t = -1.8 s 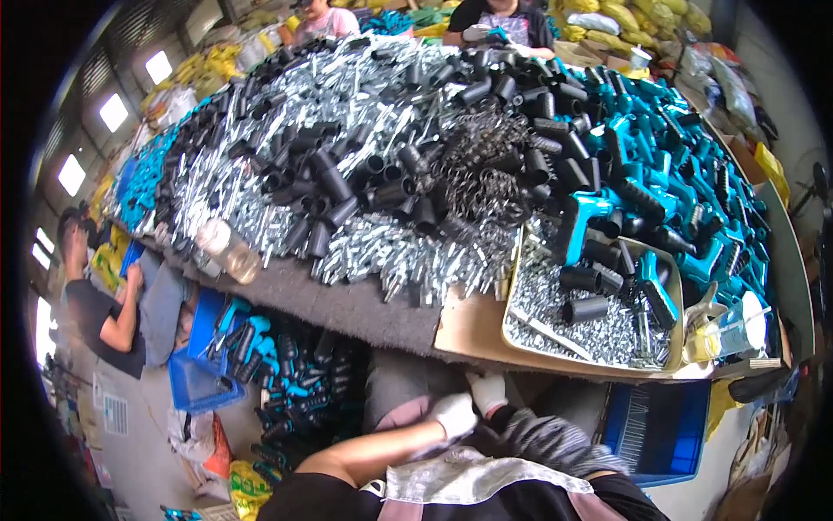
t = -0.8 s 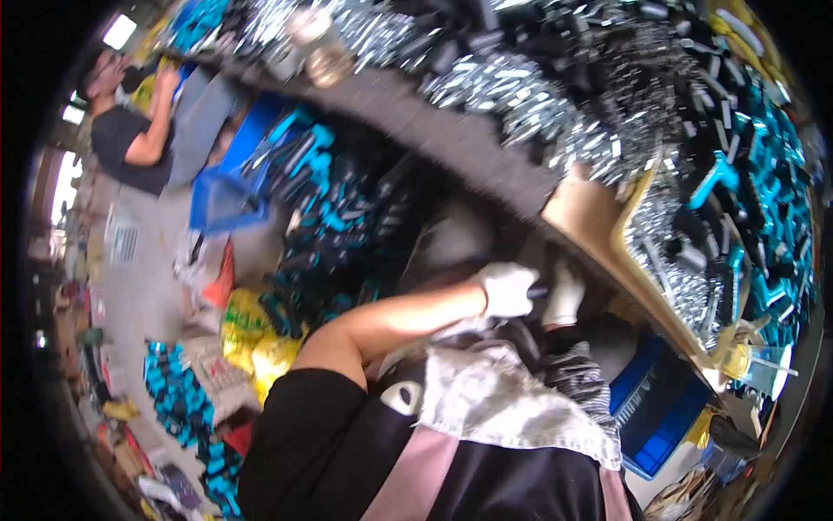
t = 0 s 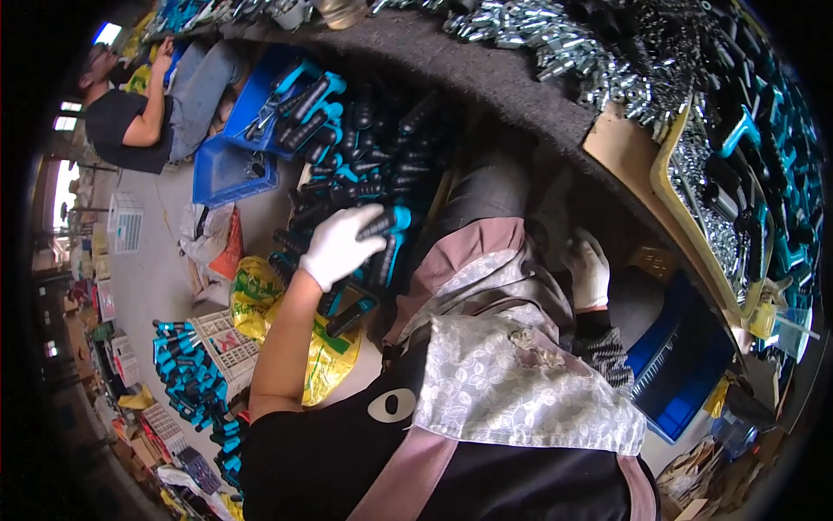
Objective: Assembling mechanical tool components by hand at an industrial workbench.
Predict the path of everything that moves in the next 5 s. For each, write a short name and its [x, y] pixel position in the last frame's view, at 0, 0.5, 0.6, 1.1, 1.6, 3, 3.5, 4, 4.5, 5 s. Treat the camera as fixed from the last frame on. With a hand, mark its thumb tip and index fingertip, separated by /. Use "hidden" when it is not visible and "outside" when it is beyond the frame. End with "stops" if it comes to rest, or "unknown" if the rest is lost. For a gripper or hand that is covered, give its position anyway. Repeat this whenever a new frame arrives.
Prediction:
assembled teal and black tool: [388, 232] [393, 271] [393, 271] [393, 271] hidden hidden hidden hidden hidden hidden
slotted silver metal shaft: hidden hidden hidden hidden hidden [603, 72] [561, 242] [533, 244] [530, 232] [530, 235]
left hand: [379, 241]/[379, 209] [422, 240]/[426, 211] [431, 233]/[437, 204] [534, 27]/[538, 9] outside [586, 68]/[565, 48] [541, 258]/[561, 207] [529, 259]/[530, 234] [517, 238]/[510, 218] [518, 243]/[514, 228]

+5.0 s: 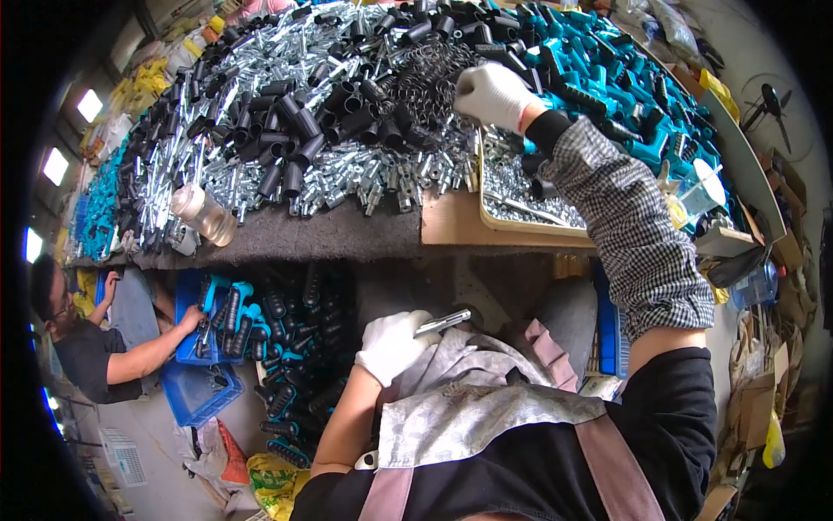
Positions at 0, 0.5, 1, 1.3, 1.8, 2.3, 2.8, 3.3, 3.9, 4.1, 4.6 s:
slotted silver metal shaft: [441, 323] [440, 304] [437, 286] [444, 303] [473, 323] [498, 335] [493, 325] [497, 326] [498, 308] [454, 295] [445, 302]
wide dark coil spring: hidden hidden [515, 272] [507, 297] [500, 316] [511, 334] [504, 318] [508, 319] [516, 293] [470, 272] [463, 279]
thin silver plunger rod: hidden hidden hidden hidden hidden hidden hidden hidden [541, 311] [492, 314] [481, 316]
left hand: [435, 335]/[428, 326] [435, 320]/[427, 304] [428, 303]/[423, 281] [437, 310]/[433, 295] [454, 313]/[459, 320] [493, 345]/[498, 327] [488, 338]/[477, 324] [489, 339]/[483, 327] [501, 333]/[494, 306] [457, 312]/[447, 294] [449, 318]/[441, 301]
right hand: [457, 103]/[461, 100] [520, 20]/[517, 19] [547, 266]/[542, 259] [539, 289]/[534, 284] [530, 307]/[509, 301] [532, 328]/[517, 321] [611, 288]/[608, 281] [605, 279]/[603, 278] [555, 309]/[552, 298] [505, 317]/[496, 302] [488, 321]/[487, 310]

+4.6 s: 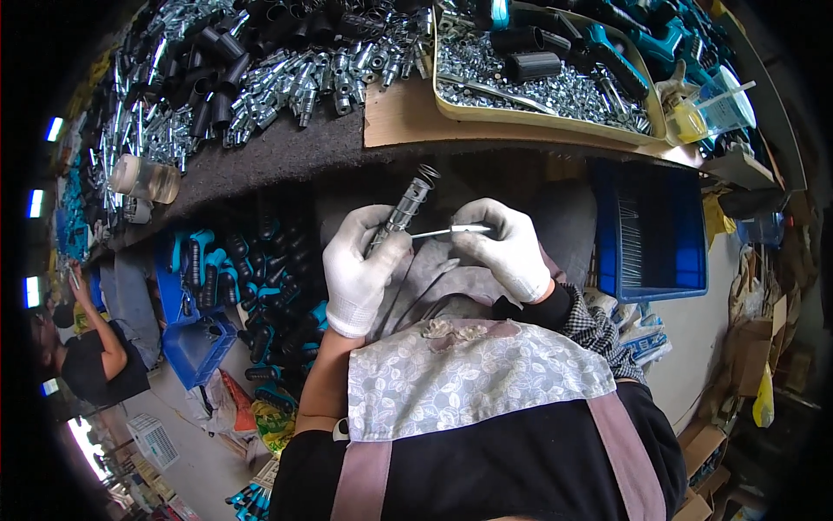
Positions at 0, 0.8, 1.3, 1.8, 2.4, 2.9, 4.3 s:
slotted silver metal shaft: [398, 219] [410, 264] [417, 271] [414, 248] [413, 249] [407, 235] [442, 248]
wide dark coil spring: [418, 189] [447, 247] [451, 259] [449, 229] [443, 230] [433, 222] [477, 236]
thin silver plunger rod: [445, 232] [486, 233] [480, 248] [473, 211] [457, 224] hidden [494, 230]
left hand: [404, 239]/[394, 218] [417, 275]/[409, 250] [422, 284]/[421, 261] [416, 264]/[409, 239] [417, 259]/[412, 237] [407, 251]/[402, 233] [447, 265]/[441, 239]
right hand: [454, 238]/[454, 225] [490, 243]/[489, 232] [468, 265]/[474, 235] [503, 235]/[494, 198] [476, 243]/[459, 221] [476, 213]/[459, 205] [587, 92]/[594, 62]

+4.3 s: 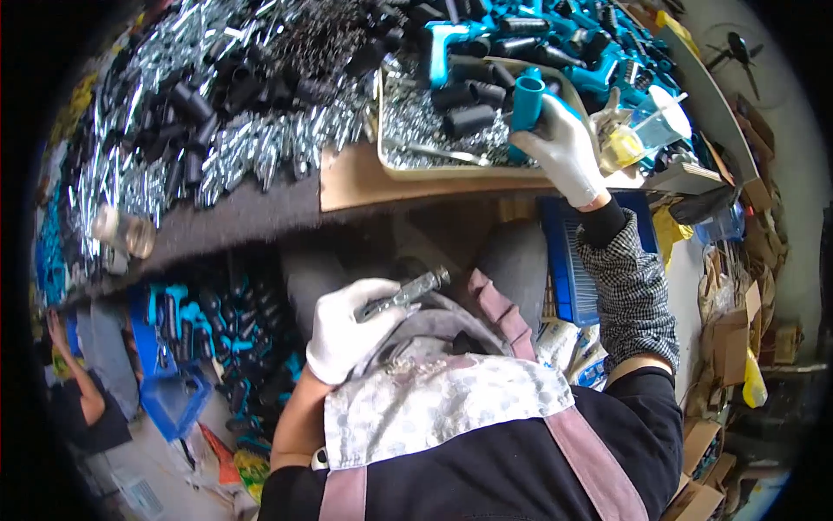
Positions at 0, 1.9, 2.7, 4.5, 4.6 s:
teal tubular housing: [525, 115] [429, 314] [422, 291] [415, 301] [415, 298]
left hand: [399, 314]/[392, 291] [439, 327]/[438, 286] [411, 318]/[407, 282] [395, 320]/[405, 288] [396, 320]/[404, 288]
right hand: [514, 137]/[520, 107] [436, 308]/[426, 275] [511, 165]/[506, 162] [444, 248]/[444, 230] [465, 207]/[465, 192]

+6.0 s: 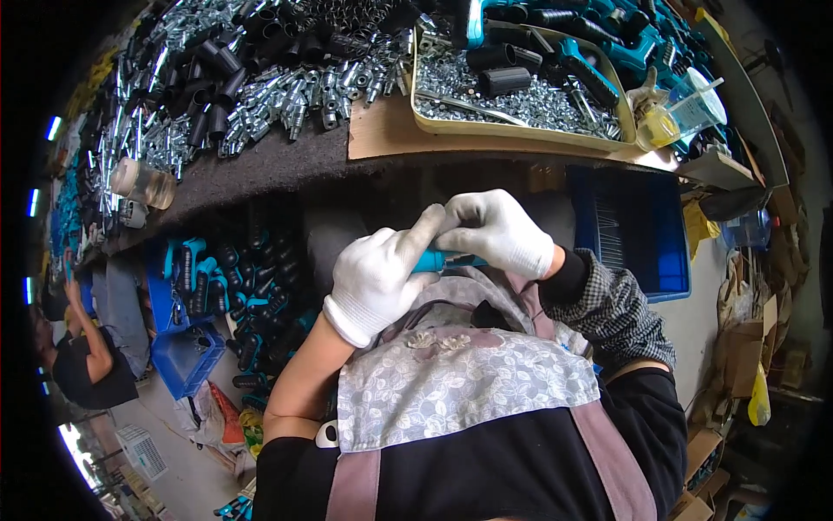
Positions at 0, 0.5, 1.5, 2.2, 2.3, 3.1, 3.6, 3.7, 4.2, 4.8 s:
slotted silver metal shaft: hidden hidden hidden [409, 295] [408, 290] [396, 293] [401, 300] [404, 302] [413, 313] [406, 303]
teal tubular housing: [436, 259] [441, 259] [449, 241] [429, 222] [428, 219] [402, 220] [415, 227] [421, 227] [447, 243] [434, 232]
black plastic sleeve: [504, 81] [504, 81] [504, 81] [504, 81] [504, 81] [506, 91] [508, 97] [497, 135] [471, 168] [467, 173]
left hand: [428, 278]/[437, 206] [432, 279]/[436, 209] [431, 272]/[435, 233] [420, 247]/[425, 218] [424, 250]/[423, 216] [378, 214]/[409, 216] [391, 229]/[414, 222] [405, 236]/[421, 220] [432, 260]/[442, 243] [415, 245]/[432, 227]
right hand: [443, 244]/[440, 240] [456, 277]/[445, 242] [530, 105]/[535, 99] [443, 223]/[456, 210] [438, 229]/[453, 215] [483, 111]/[480, 90] [518, 99]/[509, 74] [533, 126]/[503, 102] [505, 157]/[474, 128] [476, 153]/[472, 127]

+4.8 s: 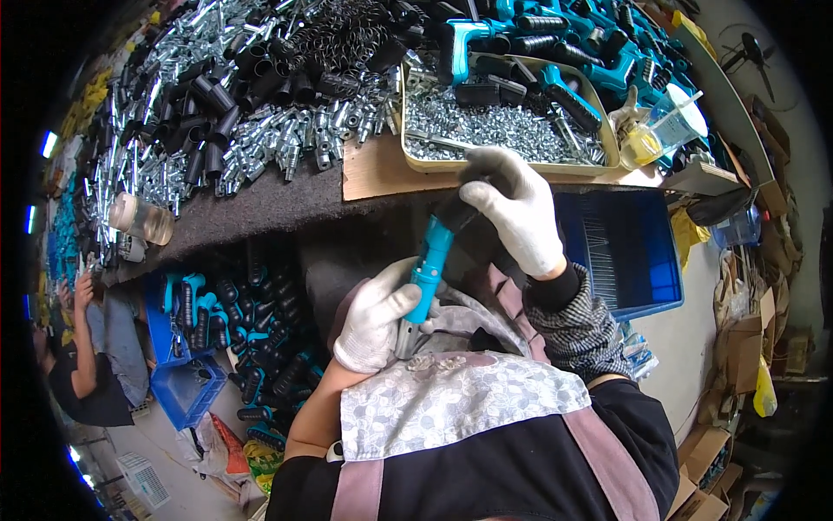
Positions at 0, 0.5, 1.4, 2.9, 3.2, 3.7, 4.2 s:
teal tubular housing: [429, 268] [394, 284] [393, 243] [374, 265] [373, 289] [384, 328] [357, 291]
black plastic sleeve: [458, 210] [403, 267] [389, 251] [377, 264] [382, 282] [400, 324] [373, 282]
narrow dark coil spring: hidden hidden hidden [404, 223] [421, 258] hidden hidden
teal pistol-grip handle: [461, 42] [461, 42] [461, 42] [486, 235] [492, 249] [476, 269] [453, 244]
left hand: [412, 283]/[427, 262] [411, 294]/[403, 248] [396, 276]/[390, 239] [400, 296]/[368, 244] [390, 313]/[373, 259] [391, 348]/[397, 317] [371, 316]/[357, 284]
right hand: [466, 190]/[461, 164] [417, 243]/[404, 224] [461, 123]/[436, 129] [488, 211]/[460, 204] [478, 246]/[456, 237] [464, 320]/[428, 325] [505, 215]/[453, 180]

